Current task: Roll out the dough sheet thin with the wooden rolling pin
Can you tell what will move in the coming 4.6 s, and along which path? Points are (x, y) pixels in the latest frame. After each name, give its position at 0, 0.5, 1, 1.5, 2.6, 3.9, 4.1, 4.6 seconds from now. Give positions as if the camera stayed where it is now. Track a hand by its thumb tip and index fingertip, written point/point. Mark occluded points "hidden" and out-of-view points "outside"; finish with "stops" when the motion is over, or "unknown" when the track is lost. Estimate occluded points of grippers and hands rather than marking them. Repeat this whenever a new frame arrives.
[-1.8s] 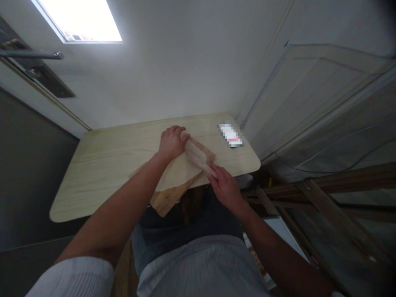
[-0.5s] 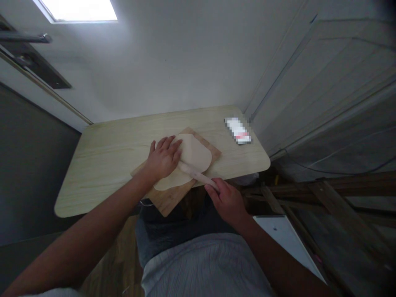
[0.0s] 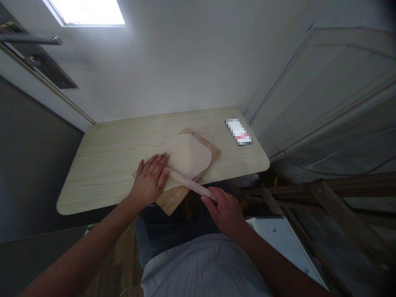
wooden rolling pin: (186, 182) (193, 154) (193, 154) (193, 158) (187, 167) (177, 183) (173, 188) (168, 195)
left hand: (167, 173)/(171, 156) (175, 129)/(173, 123) (185, 125)/(181, 122) (184, 132)/(181, 128) (172, 147)/(174, 138) (154, 178)/(156, 161) (150, 187)/(150, 167) (144, 197)/(143, 178)
right hand: (204, 198)/(205, 195) (206, 165)/(207, 161) (206, 166)/(209, 160) (209, 166)/(212, 165) (206, 173)/(212, 179) (196, 196)/(201, 198) (192, 204)/(197, 204) (187, 213)/(192, 214)

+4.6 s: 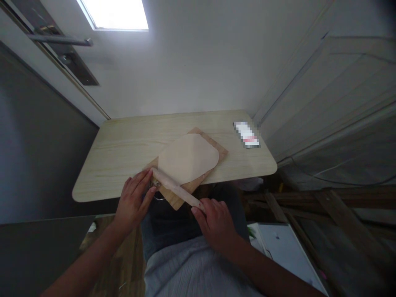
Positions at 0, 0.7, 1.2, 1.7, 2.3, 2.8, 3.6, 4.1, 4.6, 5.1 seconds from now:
wooden rolling pin: (177, 190) (208, 160) (210, 162) (207, 165) (204, 174) (202, 181) (219, 159) (222, 155) (217, 164) (213, 172)
left hand: (153, 190)/(154, 171) (194, 133)/(192, 129) (204, 137)/(200, 130) (200, 144)/(198, 134) (197, 158)/(196, 146) (193, 169)/(193, 158) (205, 139)/(204, 132) (215, 139)/(211, 132) (212, 155)/(207, 144) (206, 176)/(202, 158)
right hand: (194, 208)/(199, 210) (223, 171)/(223, 168) (224, 170)/(224, 165) (226, 168)/(226, 172) (220, 179)/(224, 182) (217, 188)/(222, 189) (229, 167)/(232, 165) (230, 163)/(236, 160) (234, 166)/(235, 171) (229, 179)/(233, 181)

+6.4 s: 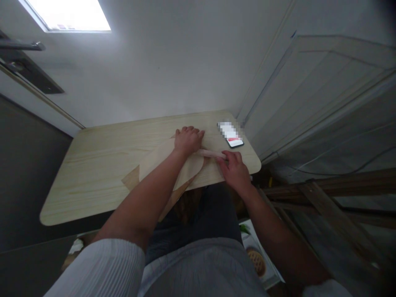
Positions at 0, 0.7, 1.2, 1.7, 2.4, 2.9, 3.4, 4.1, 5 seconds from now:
wooden rolling pin: (209, 153) (207, 160) (210, 153) (208, 162) (209, 155) (204, 167) (211, 162) (195, 176) (186, 183)
left hand: (203, 136)/(202, 134) (202, 143)/(202, 144) (203, 135)/(197, 142) (201, 145)/(200, 146) (206, 139)/(202, 139) (203, 155)/(201, 146) (211, 144)/(208, 137) (192, 166)/(192, 152) (178, 173)/(182, 158)
right hand: (219, 159)/(222, 153) (219, 169)/(220, 161) (222, 157)/(221, 153) (218, 168)/(218, 161) (220, 160)/(220, 155) (217, 178)/(216, 169) (224, 162)/(221, 162) (206, 196)/(205, 181) (197, 201)/(194, 198)

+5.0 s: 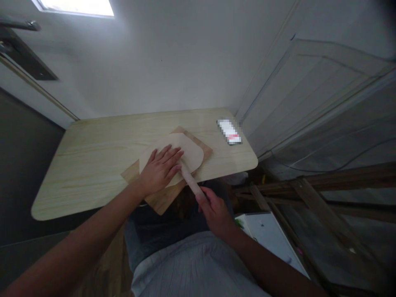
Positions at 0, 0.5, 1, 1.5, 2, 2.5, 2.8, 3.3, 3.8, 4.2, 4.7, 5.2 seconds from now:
wooden rolling pin: (188, 177) (195, 171) (192, 169) (194, 175) (198, 181) (177, 190) (190, 185) (193, 182) (186, 183) (189, 173) (186, 182) (186, 178)
left hand: (180, 167)/(184, 152) (180, 167)/(178, 148) (177, 175)/(171, 148) (201, 144)/(199, 136) (205, 149)/(204, 141) (168, 169)/(172, 153) (186, 158)/(187, 144) (189, 155)/(189, 143) (169, 172)/(168, 156) (174, 160)/(178, 146) (168, 172)/(168, 159) (169, 170)/(171, 157)
right hand: (200, 194)/(195, 192) (208, 185)/(204, 187) (210, 184)/(206, 185) (206, 198)/(205, 193) (206, 203)/(206, 193) (187, 219)/(186, 205) (203, 200)/(202, 194) (204, 195)/(203, 194) (202, 194)/(206, 187) (211, 174)/(211, 177) (206, 189)/(207, 183) (210, 179)/(208, 181)

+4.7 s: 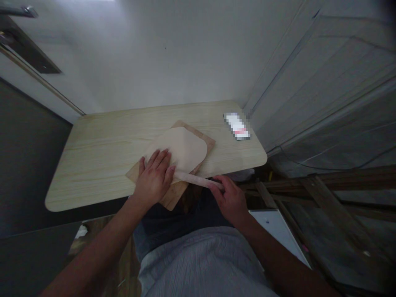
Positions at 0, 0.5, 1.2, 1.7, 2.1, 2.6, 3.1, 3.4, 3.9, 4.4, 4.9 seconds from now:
wooden rolling pin: (190, 178) (190, 174) (191, 167) (186, 185) (203, 173) (205, 166) (200, 161) (195, 166) (197, 161) (181, 147) (185, 130)
pale dough sheet: (175, 155) (175, 155) (175, 155) (175, 155) (175, 155) (160, 158) (151, 159) (153, 158) (153, 158) (153, 153) (152, 145)
wooden cutting board with metal handle: (172, 163) (172, 163) (172, 163) (172, 163) (171, 165) (167, 162) (158, 160) stops
left hand: (172, 168)/(172, 154) (173, 166)/(175, 152) (173, 161)/(171, 148) (171, 191)/(167, 170) (154, 206)/(149, 184) (179, 202)/(178, 191) (182, 203)/(183, 188) (151, 197)/(148, 179) (142, 191)/(145, 181) (140, 172)/(142, 168) (133, 156)/(134, 151)
right hand: (211, 185)/(212, 180) (215, 175)/(213, 177) (212, 157)/(215, 153) (210, 188)/(213, 186) (212, 191)/(220, 196) (214, 184)/(218, 186) (210, 182)/(219, 188) (205, 183)/(214, 190) (202, 184)/(210, 190) (178, 174)/(182, 171) (180, 155)/(184, 150)

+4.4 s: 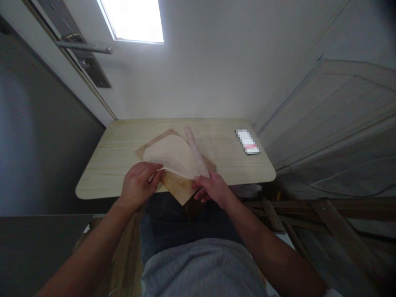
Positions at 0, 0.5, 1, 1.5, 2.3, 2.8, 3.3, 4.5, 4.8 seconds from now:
wooden rolling pin: (198, 154) (203, 140) (196, 119) (222, 61) (162, 111) (170, 106) (173, 115) (212, 169) (229, 170)
pale dough sheet: (173, 157) (173, 150) (173, 144) (181, 150) (174, 161) (177, 156) (177, 158) (184, 163) (185, 164)
left hand: (161, 172)/(163, 169) (159, 157)/(160, 154) (155, 140)/(156, 139) (159, 129)/(157, 124) (146, 148)/(147, 150) (150, 141)/(152, 142) (151, 143)/(150, 142) (187, 134)/(181, 133) (202, 140)/(197, 134)
right hand: (193, 178)/(196, 176) (197, 161)/(200, 158) (196, 146)/(201, 149) (214, 120)/(222, 123) (172, 131)/(175, 131) (178, 127)/(180, 127) (184, 132)/(185, 130) (209, 195)/(211, 196) (229, 190)/(230, 192)

